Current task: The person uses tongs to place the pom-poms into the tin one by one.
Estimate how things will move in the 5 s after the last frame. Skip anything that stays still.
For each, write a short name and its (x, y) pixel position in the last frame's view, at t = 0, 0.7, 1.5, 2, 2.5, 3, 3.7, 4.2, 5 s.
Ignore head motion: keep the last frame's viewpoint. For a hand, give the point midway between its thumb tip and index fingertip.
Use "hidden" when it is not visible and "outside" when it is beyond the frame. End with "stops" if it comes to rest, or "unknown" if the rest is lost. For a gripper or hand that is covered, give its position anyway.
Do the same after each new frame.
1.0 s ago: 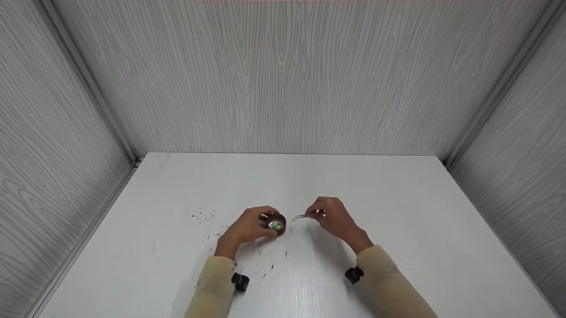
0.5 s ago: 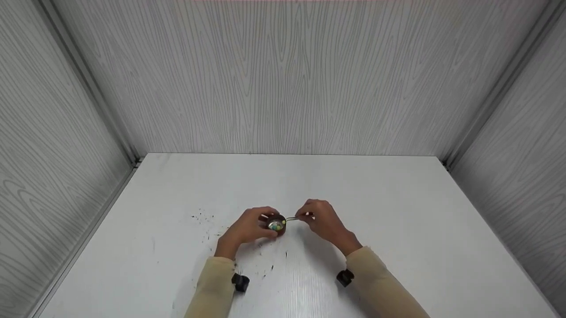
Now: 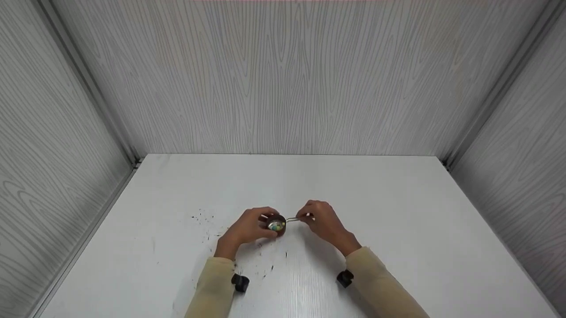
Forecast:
metal tweezers: (299, 218) (323, 214) (356, 219) (370, 224) (368, 228) (366, 229) (362, 223) (351, 220) (327, 213)
white pom-pom: hidden hidden (351, 234) (351, 234) (351, 234) (351, 234) (345, 229) (333, 226) (310, 220)
right hand: (294, 214) (317, 211) (349, 216) (362, 220) (363, 226) (362, 226) (356, 220) (344, 216) (320, 210)

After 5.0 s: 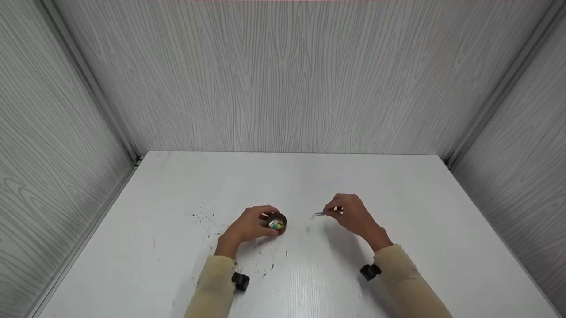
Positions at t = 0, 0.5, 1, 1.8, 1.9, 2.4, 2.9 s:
metal tweezers: (327, 212) (315, 211) (305, 213) (301, 215) (304, 214) (327, 213) (347, 207)
white pom-pom: (310, 219) (298, 219) (289, 218) hidden hidden hidden hidden
right hand: (320, 209) (308, 208) (299, 209) (296, 211) (298, 210) (321, 208) (340, 203)

